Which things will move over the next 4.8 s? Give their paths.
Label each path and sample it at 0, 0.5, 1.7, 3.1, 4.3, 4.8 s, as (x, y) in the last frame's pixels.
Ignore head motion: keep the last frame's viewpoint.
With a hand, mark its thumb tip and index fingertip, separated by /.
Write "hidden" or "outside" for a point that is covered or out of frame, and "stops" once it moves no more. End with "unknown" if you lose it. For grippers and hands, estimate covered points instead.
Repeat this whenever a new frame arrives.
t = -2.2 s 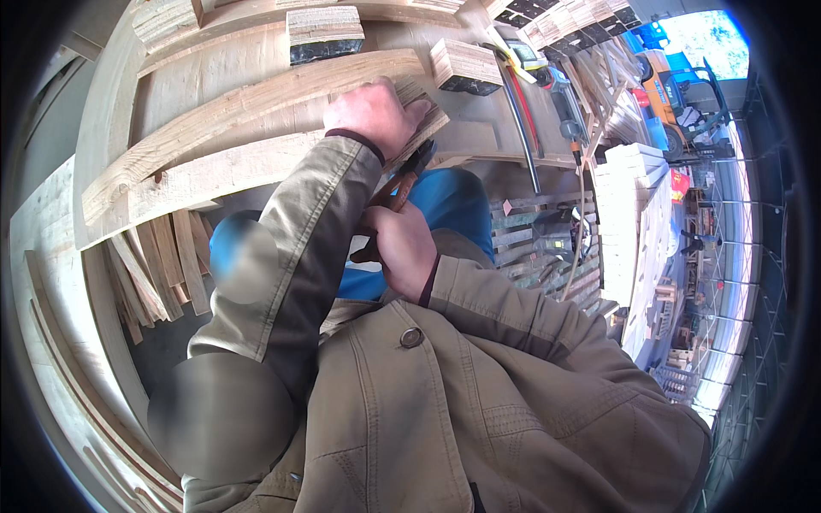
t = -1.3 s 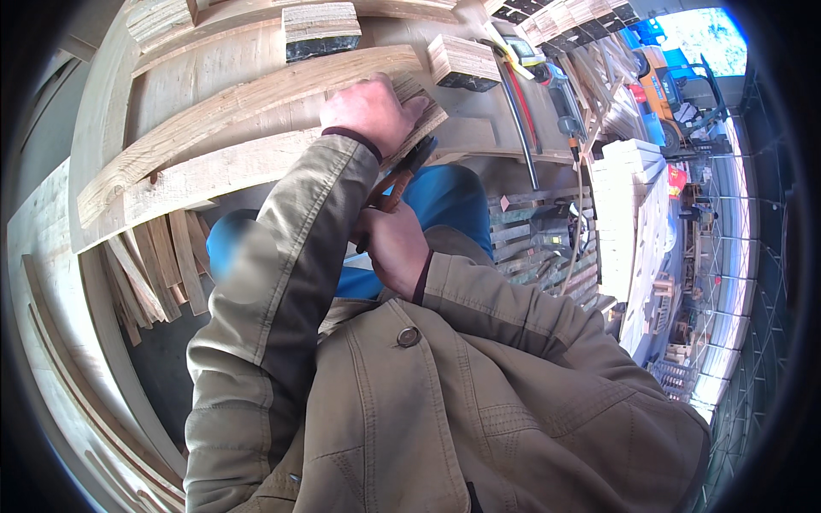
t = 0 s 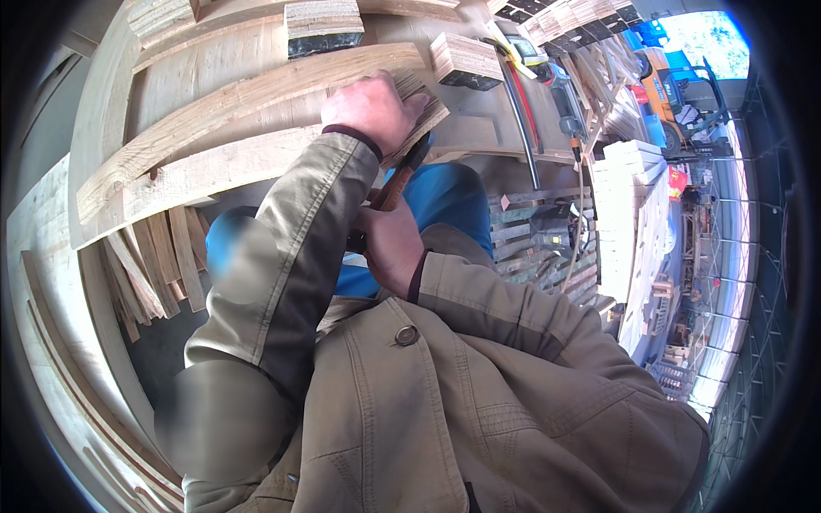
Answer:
black-faced plywood block: (413, 106) (400, 109) (380, 107) (367, 107) (368, 110) (354, 111)
orange-handled pliers: (400, 178) (406, 170) (410, 161) (466, 202) (449, 197) (446, 197)
left hand: (426, 99)/(379, 95) (412, 93)/(365, 91) (393, 87)/(341, 95) (381, 83)/(337, 78) (379, 85)/(339, 84) (362, 88)/(327, 82)
right hand: (348, 210)/(353, 193) (363, 218)/(371, 198) (389, 224)/(388, 202) (450, 248)/(448, 227) (451, 237)/(439, 219) (446, 236)/(434, 214)

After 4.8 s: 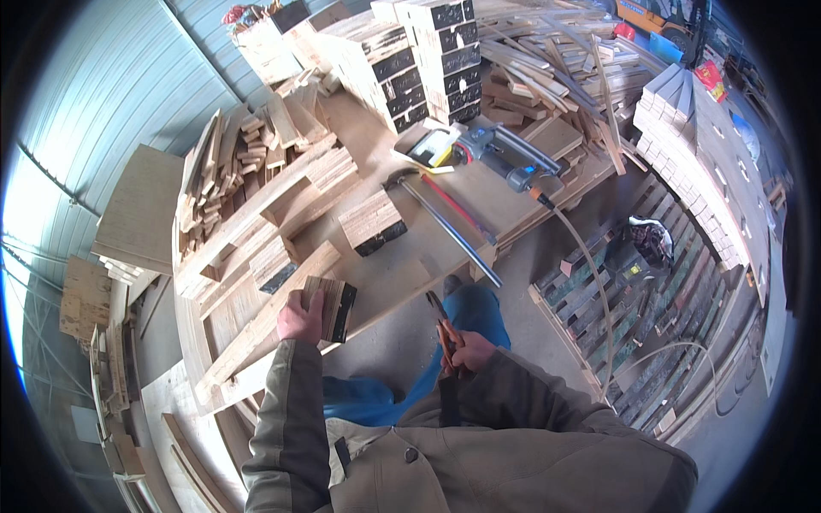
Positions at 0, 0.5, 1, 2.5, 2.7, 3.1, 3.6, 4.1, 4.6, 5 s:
black-faced plywood block: (328, 307) (327, 302) (329, 291) (346, 26) (361, 19) (367, 22) stops
orange-handled pliers: (444, 328) (451, 321) (465, 324) (464, 347) (465, 348) (465, 347) (462, 346) (459, 336) (462, 328) (449, 327)
left hand: (319, 292)/(303, 295) (340, 327)/(304, 298) (334, 318)/(300, 286) (341, 41)/(320, 22) (354, 33)/(334, 12) (359, 44)/(327, 24) (355, 44)/(327, 27) (358, 75)/(342, 44) (293, 242)/(288, 213) (290, 346)/(279, 327)
right hand: (455, 363)/(441, 347) (463, 357)/(448, 342) (476, 363)/(461, 347) (479, 374)/(461, 358) (473, 375)/(459, 357) (479, 376)/(461, 364) (478, 376)/(457, 363) (476, 368)/(455, 354) (477, 359)/(459, 347) (469, 358)/(452, 350)

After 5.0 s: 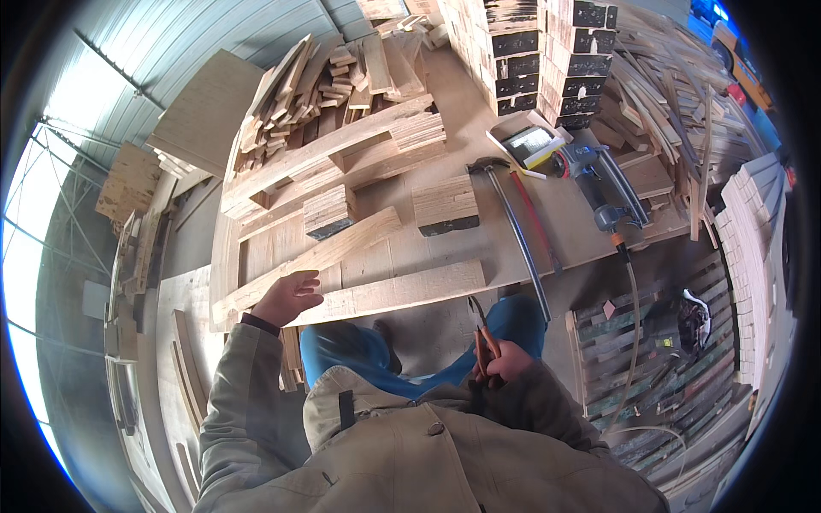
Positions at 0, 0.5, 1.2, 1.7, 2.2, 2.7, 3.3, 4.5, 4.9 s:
left hand: (320, 300)/(316, 275) (329, 310)/(319, 287) (355, 328)/(337, 290) (356, 329)/(337, 290) (354, 329)/(335, 291) (354, 329)/(334, 292) (345, 328)/(329, 300) (174, 296)/(128, 220) (157, 334)/(111, 283)

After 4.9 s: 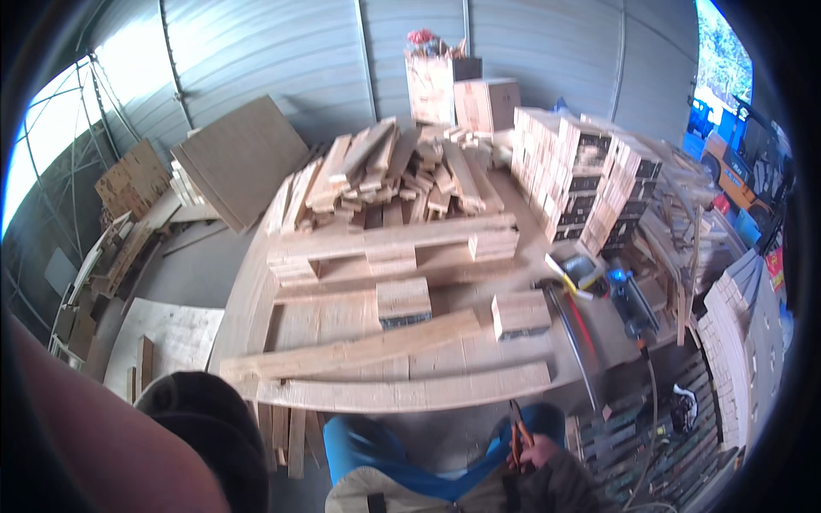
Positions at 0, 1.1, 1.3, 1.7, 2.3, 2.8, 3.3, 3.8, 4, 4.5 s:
black-faced plywood block: (521, 314) (521, 314) (521, 314) (521, 314) (521, 314) (521, 314) (518, 316) (472, 368) (464, 373) (465, 377)
orange-handled pliers: (518, 428) (518, 424) (518, 423) (516, 423) (515, 424) (521, 427) (527, 424) (525, 423) (525, 432) (502, 433)
left hand: (347, 411)/(306, 303) (335, 490)/(343, 476) unknown

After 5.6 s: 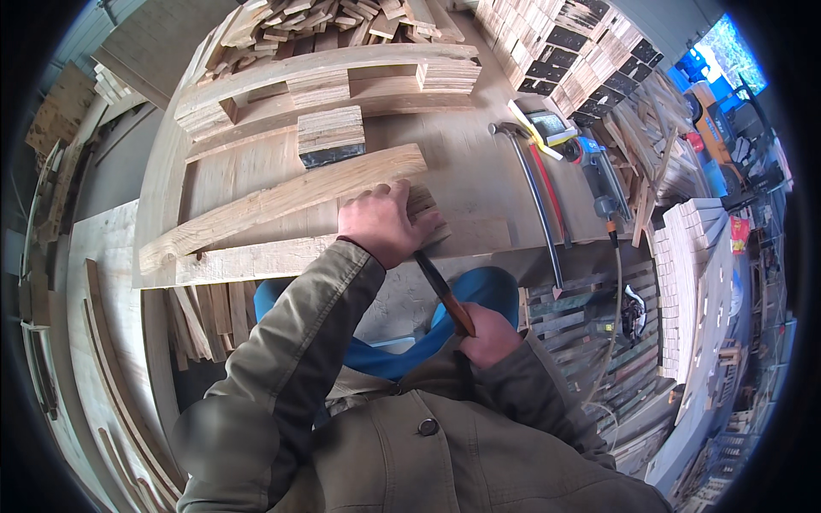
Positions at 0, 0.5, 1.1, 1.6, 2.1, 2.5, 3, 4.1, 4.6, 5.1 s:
black-faced plywood block: (413, 221) (415, 220) (422, 231) (426, 229) (430, 226) (430, 228) (431, 227) (428, 229) stops
orange-handled pliers: (448, 296) (443, 298) (456, 296) (463, 299) (465, 306) (454, 315) (438, 311) (453, 305) (431, 307) (439, 301)
left hand: (437, 217)/(401, 189) (438, 221)/(402, 193) (436, 230)/(397, 210) (438, 228)/(399, 212) (439, 228)/(401, 213) (440, 228)/(402, 213) (439, 225)/(398, 213) stops
right hand: (462, 339)/(455, 316) (445, 333)/(448, 322) (466, 336)/(469, 323) (470, 340)/(477, 321) (467, 342)/(474, 333) (444, 352)/(447, 345) (419, 353)/(422, 343) (458, 340)/(460, 325) (420, 349)/(422, 337) (422, 344)/(422, 319)

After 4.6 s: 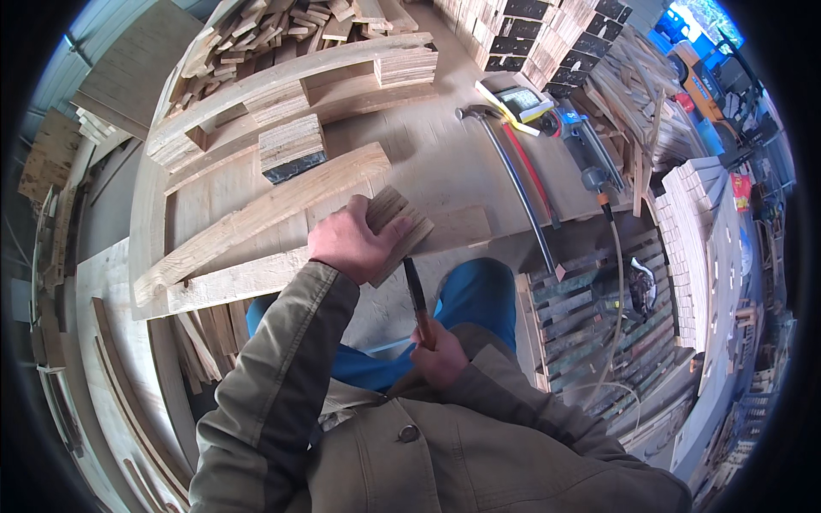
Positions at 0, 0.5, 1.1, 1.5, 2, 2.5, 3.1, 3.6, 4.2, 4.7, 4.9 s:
orange-handled pliers: (419, 308) (425, 300) (423, 295) (412, 290) (406, 290) (408, 287) (413, 278) (420, 277) (449, 289) (465, 299) (450, 307)
right hand: (412, 352)/(413, 339) (411, 347)/(410, 321) (399, 337)/(404, 313) (376, 326)/(387, 305) (364, 322)/(375, 310) (366, 324)/(381, 306) (379, 328)/(387, 308) (395, 333)/(397, 309) (442, 347)/(434, 322) (461, 343)/(458, 323) (458, 345)/(451, 321)

